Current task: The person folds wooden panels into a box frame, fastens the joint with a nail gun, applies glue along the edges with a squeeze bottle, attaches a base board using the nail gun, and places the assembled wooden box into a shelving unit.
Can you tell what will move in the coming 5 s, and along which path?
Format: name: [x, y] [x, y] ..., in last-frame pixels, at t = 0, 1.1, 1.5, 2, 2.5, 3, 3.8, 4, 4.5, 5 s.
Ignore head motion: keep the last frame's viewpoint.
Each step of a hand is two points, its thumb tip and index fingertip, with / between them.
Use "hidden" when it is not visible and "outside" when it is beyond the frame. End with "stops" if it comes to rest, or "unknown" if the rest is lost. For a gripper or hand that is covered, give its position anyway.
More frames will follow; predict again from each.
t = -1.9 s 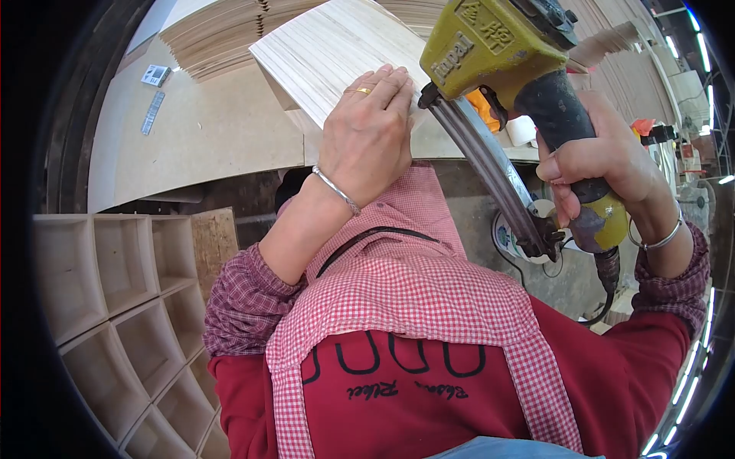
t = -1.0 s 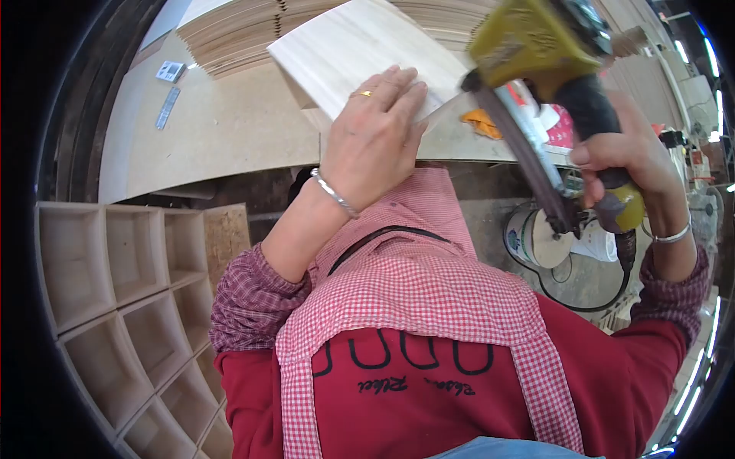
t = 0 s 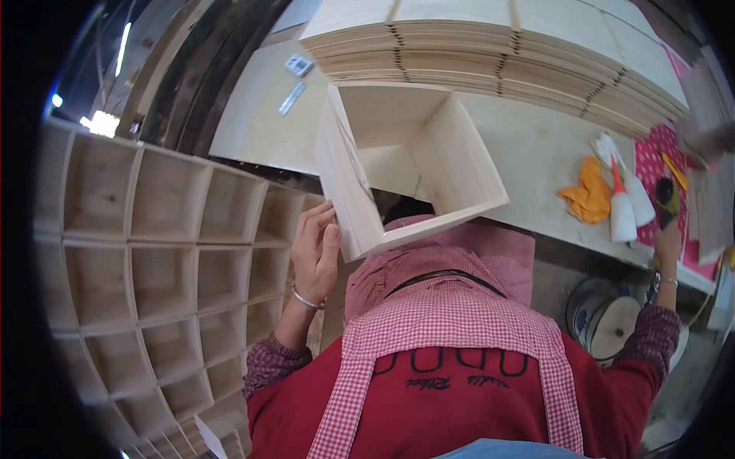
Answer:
light wooden box frame: [404, 163] [387, 179] [428, 151] [459, 118] [460, 117] [459, 116] [515, 136] [498, 138] [450, 128] [475, 118]
white glue bottle with red nozzle: [621, 211] [621, 211] [621, 211] [621, 211] [621, 211] [621, 211] [657, 240] [652, 226] [627, 179] [572, 109]
left hand: [337, 227]/[338, 209] [323, 222]/[329, 217] [352, 186]/[357, 177] [375, 136]/[377, 117] [407, 152]/[413, 121] [399, 144]/[403, 112] [460, 150]/[457, 134] [449, 150]/[446, 144] [400, 144]/[403, 140] [380, 139]/[383, 138]
right hand: [661, 228]/[672, 222] [493, 198]/[484, 183] [523, 194]/[518, 178] [537, 182]/[537, 163] [542, 177]/[543, 169] [551, 172]/[546, 167] [627, 225]/[632, 217] [462, 182]/[458, 169] [569, 34]/[530, 32] [599, 86]/[590, 81]

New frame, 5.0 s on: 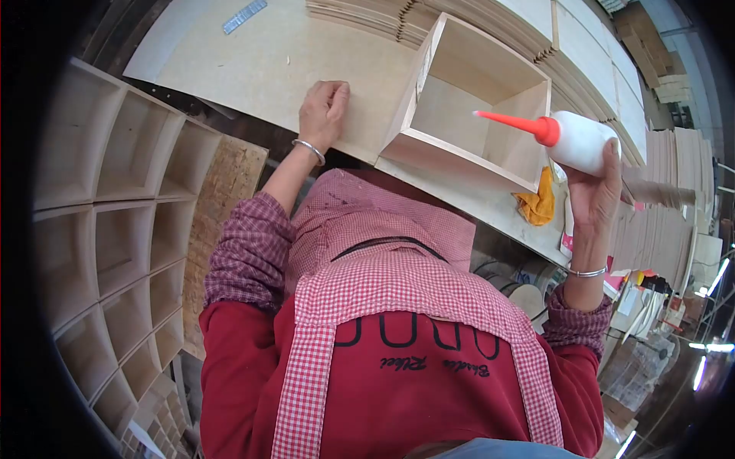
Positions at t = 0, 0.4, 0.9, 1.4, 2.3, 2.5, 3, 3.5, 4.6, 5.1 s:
white glue bottle with red nozzle: [568, 139] [536, 123] [530, 120] [536, 95] [539, 43] [539, 39] [562, 59] [596, 104] [598, 164] [595, 213]
left hand: [345, 92]/[346, 91] [347, 96]/[346, 96] [347, 99]/[347, 98] [346, 102]/[347, 99] [344, 106]/[346, 100] [344, 105]/[346, 99] [339, 103]/[341, 97] [333, 102]/[335, 95] [328, 96]/[331, 89] [328, 93]/[329, 88]
right hand: [609, 141]/[590, 123] [567, 115]/[553, 94] [559, 117]/[554, 89] [559, 91]/[558, 69] [561, 39]/[559, 33] [562, 36]/[561, 31] [581, 58]/[581, 53] [613, 105]/[613, 103] [612, 172]/[612, 163] [605, 221]/[611, 202]

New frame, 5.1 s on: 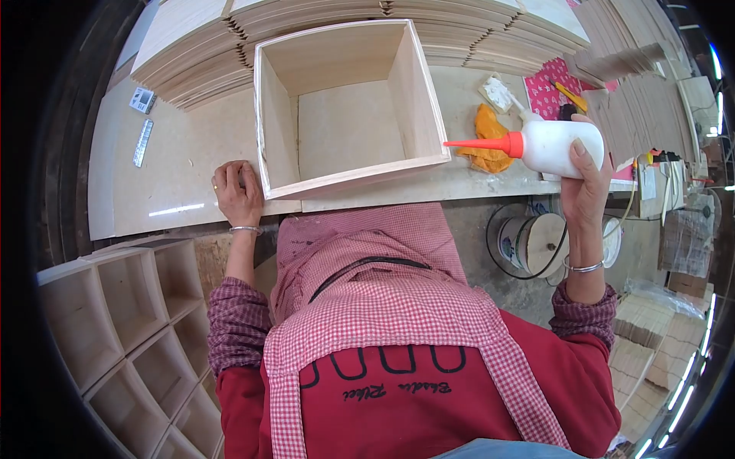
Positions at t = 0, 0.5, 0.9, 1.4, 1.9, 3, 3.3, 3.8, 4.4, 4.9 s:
white glue bottle with red nozzle: [551, 147] [476, 151] [362, 152] [462, 153] [553, 169] [528, 153] stops
left hand: [246, 168]/[244, 163] [258, 166]/[256, 161] [258, 166]/[256, 163] [252, 169]/[251, 165] [247, 169]/[246, 164] [240, 181]/[227, 169] [214, 198]/[202, 187] [227, 185]/[211, 176] stops
right hand: [574, 145]/[573, 116] [536, 137]/[529, 93] [434, 120]/[436, 72] [518, 131]/[518, 89] [583, 160]/[585, 130] [541, 162]/[536, 163] [536, 159]/[543, 158] [686, 151]/[679, 153] [687, 141]/[681, 148] [683, 147]/[681, 149]

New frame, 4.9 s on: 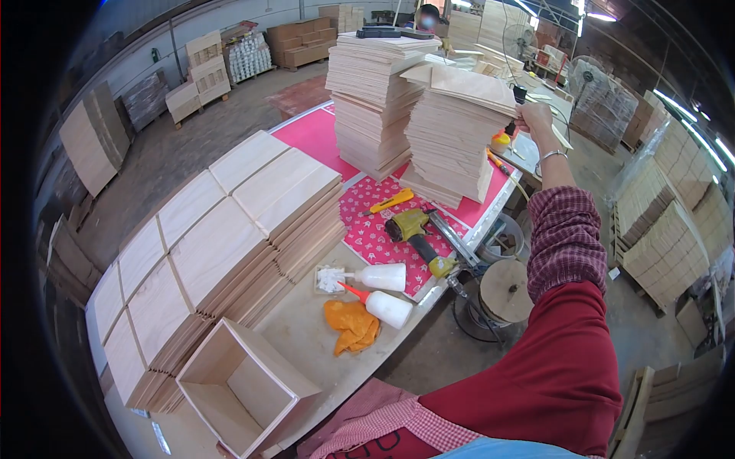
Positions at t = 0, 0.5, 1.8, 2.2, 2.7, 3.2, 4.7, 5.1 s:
yellow pneumatic nail gun: [423, 240] [423, 240] [423, 240] [423, 240] [423, 240] [423, 240] [423, 240] [443, 230]
thin pinkish plywood base board: [473, 88] [504, 67] [243, 388] [249, 390] [249, 391] [250, 393] [249, 386] [250, 383]
left hand: [248, 440]/[227, 438] [229, 428]/[222, 421] [262, 440]/[235, 435] [258, 439]/[236, 433] [253, 443]/[239, 438] [254, 442]/[241, 438] [249, 449]/[240, 443] [248, 453]/[238, 446]
right hand: [516, 109]/[517, 113] [557, 96]/[560, 96] [317, 375]/[307, 364] [315, 372]/[307, 361] [324, 381]/[318, 374] [328, 381]/[318, 380] [357, 349]/[345, 335] [450, 256]/[454, 231]

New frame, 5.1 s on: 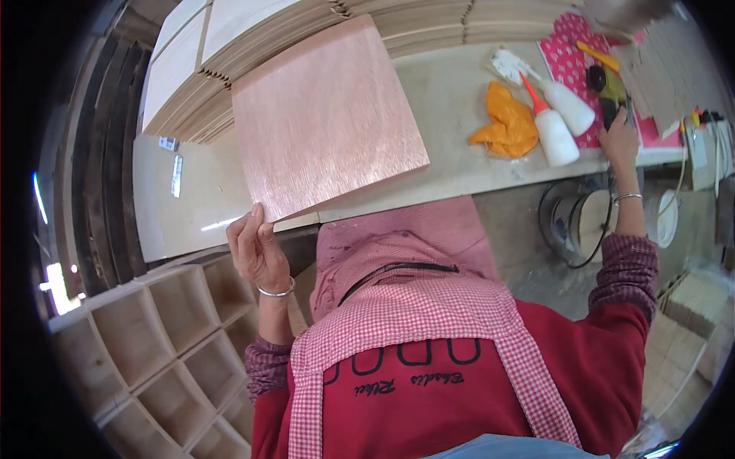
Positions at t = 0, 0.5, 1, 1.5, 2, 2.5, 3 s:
yellow pneumatic nail gun: [611, 103] [648, 158] [522, 231] [527, 219] [455, 240] [419, 236] [328, 263]
thin pinkish plywood base board: [327, 118] [329, 116] [320, 126] [318, 130] [315, 130] [308, 137] [288, 132]
left hand: [268, 220]/[260, 207] [282, 207]/[272, 194] [292, 202]/[279, 191] [295, 202]/[280, 192] [299, 200]/[283, 191] [303, 201]/[287, 191] [297, 206]/[290, 189]
right hand: [605, 129]/[621, 114] [650, 180]/[647, 161] [530, 269]/[544, 247] [529, 257]/[534, 219] [475, 290]/[480, 244] [445, 290]/[452, 249] [367, 319]/[365, 267]

